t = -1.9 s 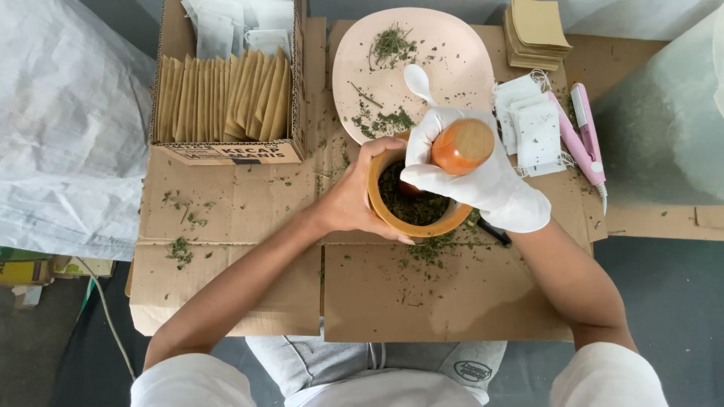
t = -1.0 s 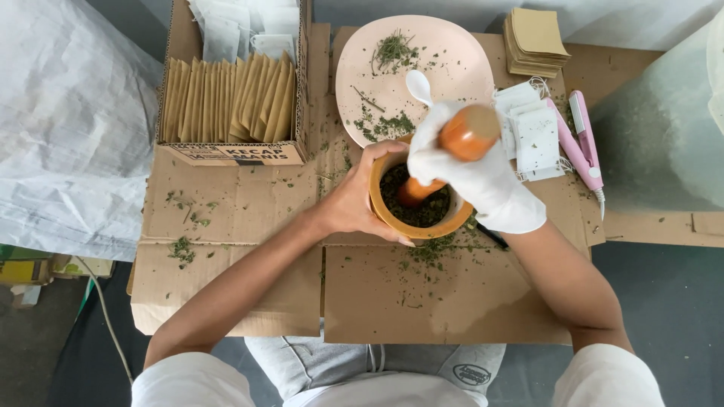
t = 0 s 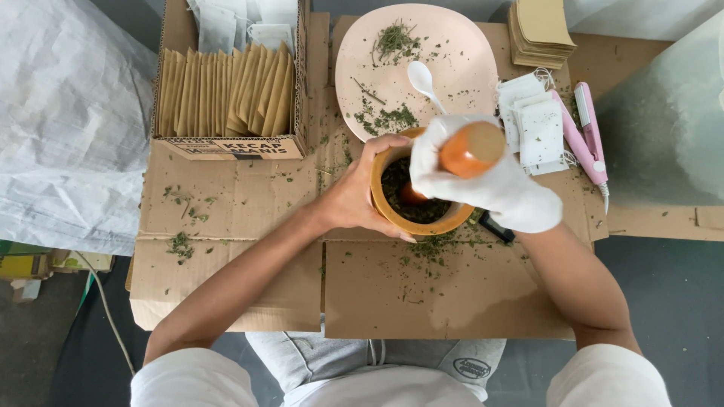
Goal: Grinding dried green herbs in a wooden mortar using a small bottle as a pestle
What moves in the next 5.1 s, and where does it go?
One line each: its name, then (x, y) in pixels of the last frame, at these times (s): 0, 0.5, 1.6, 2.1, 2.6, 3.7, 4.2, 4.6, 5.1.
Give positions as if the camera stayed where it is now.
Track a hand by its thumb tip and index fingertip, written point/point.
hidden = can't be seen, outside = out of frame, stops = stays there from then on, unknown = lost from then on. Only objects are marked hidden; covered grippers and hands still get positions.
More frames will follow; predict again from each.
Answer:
right hand: (418, 193)/(422, 174) (412, 168)/(419, 155) (414, 182)/(416, 163) (407, 174)/(427, 180) (416, 173)/(441, 172) (415, 175)/(430, 173) (413, 182)/(426, 171) (414, 175)/(426, 173) (410, 181)/(424, 170)

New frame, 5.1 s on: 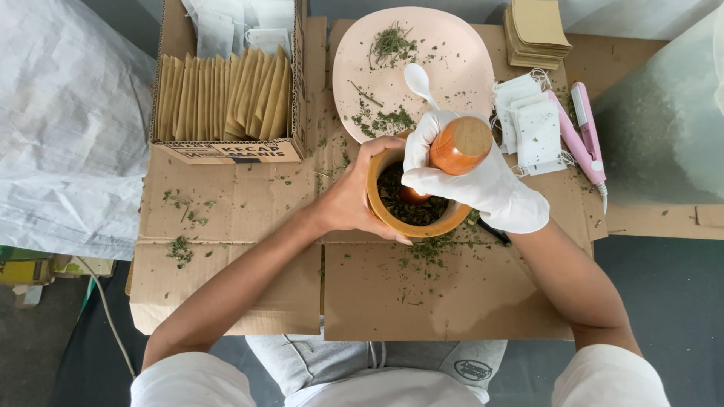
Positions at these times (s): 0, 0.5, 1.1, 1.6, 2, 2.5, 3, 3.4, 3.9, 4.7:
orange wooden pestle: (447, 158) (452, 151) (451, 157) (454, 143) (444, 157) (460, 142) (450, 153) (450, 151) (468, 142) (471, 144)
right hand: (406, 181)/(419, 170) (407, 166)/(420, 161) (413, 175)/(423, 166) (410, 175)/(421, 171) (407, 185)/(411, 164) (416, 154)/(424, 150) (404, 171)/(418, 162) (421, 175)/(413, 167) (418, 160)/(435, 158) (455, 135)/(455, 128)

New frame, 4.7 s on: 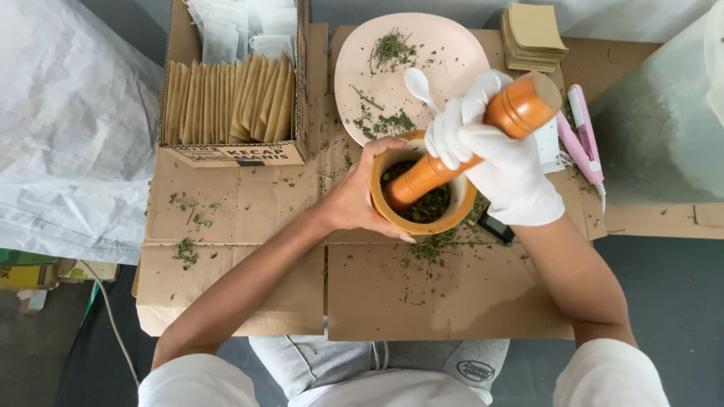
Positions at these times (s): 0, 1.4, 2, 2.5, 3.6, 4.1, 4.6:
orange wooden pestle: (473, 141) (441, 162) (458, 151) (460, 163) (469, 159) (453, 160) (478, 138)
right hand: (457, 133)/(457, 126) (398, 172)/(409, 169) (413, 164)/(426, 157) (449, 171)/(471, 162) (410, 170)/(425, 158) (413, 170)/(422, 159) (441, 144)/(468, 143)

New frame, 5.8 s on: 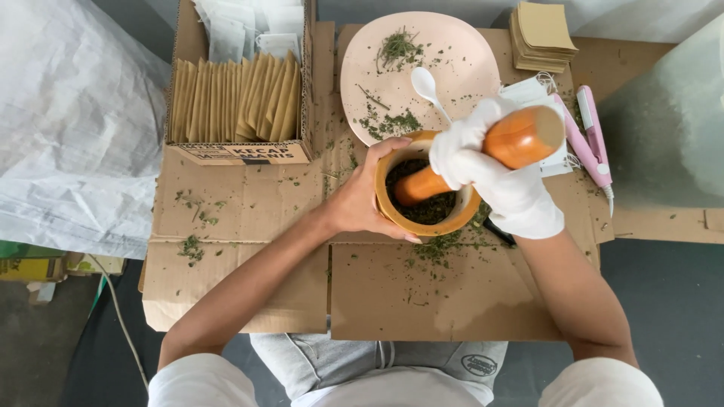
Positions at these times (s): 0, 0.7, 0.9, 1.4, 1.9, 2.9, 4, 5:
orange wooden pestle: (481, 155) (470, 151) (484, 145) (462, 159) (484, 160) (461, 167) (466, 162) (487, 158)
right hand: (442, 160)/(461, 158) (429, 165)/(443, 174) (453, 148)/(469, 147) (422, 170)/(436, 168) (436, 175)/(456, 177) (423, 172)/(442, 181) (435, 165)/(449, 180) (433, 158)/(452, 171)

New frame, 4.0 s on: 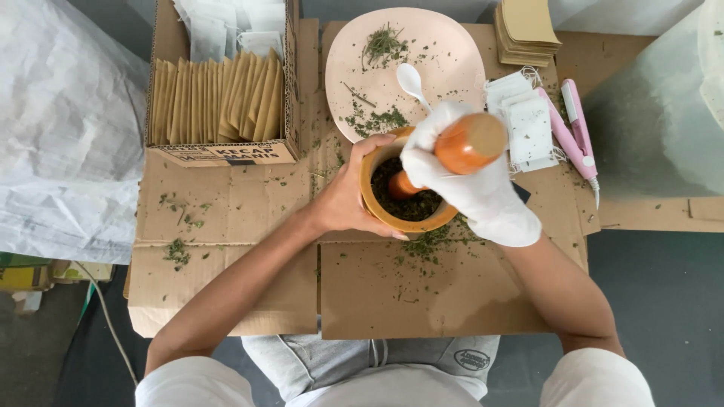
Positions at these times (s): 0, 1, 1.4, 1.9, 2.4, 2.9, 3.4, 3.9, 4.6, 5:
orange wooden pestle: (449, 156) (469, 152) (473, 156) (444, 169) (460, 149) (457, 155) (449, 150) (460, 147) (447, 145) (437, 153)
right hand: (418, 160)/(433, 175) (415, 153)/(435, 166) (430, 156)/(443, 160) (403, 175)/(416, 181) (419, 145)/(425, 158) (424, 150)/(427, 164) (417, 146)/(429, 151) (417, 147)/(428, 153) (399, 149)/(407, 160) (393, 164)/(407, 169)

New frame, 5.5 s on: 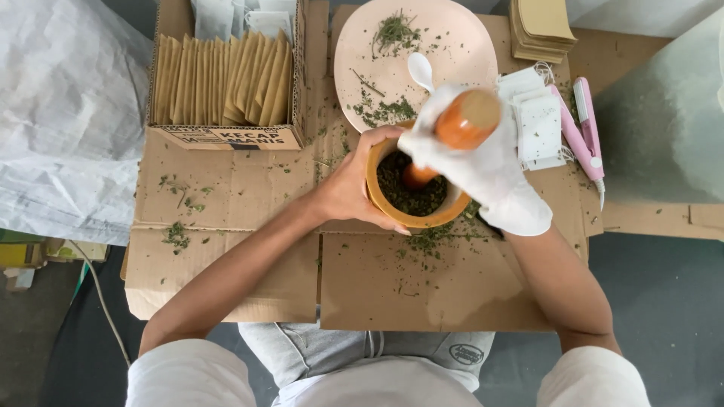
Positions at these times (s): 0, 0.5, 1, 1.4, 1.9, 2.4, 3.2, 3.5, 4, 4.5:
orange wooden pestle: (451, 138) (459, 127) (459, 146) (456, 160) (444, 169) (440, 161) (485, 151) (450, 145) (445, 162) (443, 148)
right hand: (409, 138)/(420, 153) (423, 113)/(432, 124) (408, 166)/(428, 158) (403, 183)/(420, 181) (397, 184)/(407, 174) (400, 181)/(410, 164) (428, 160)/(441, 156) (404, 158)/(427, 169) (405, 161)/(422, 154) (382, 164)/(399, 157)

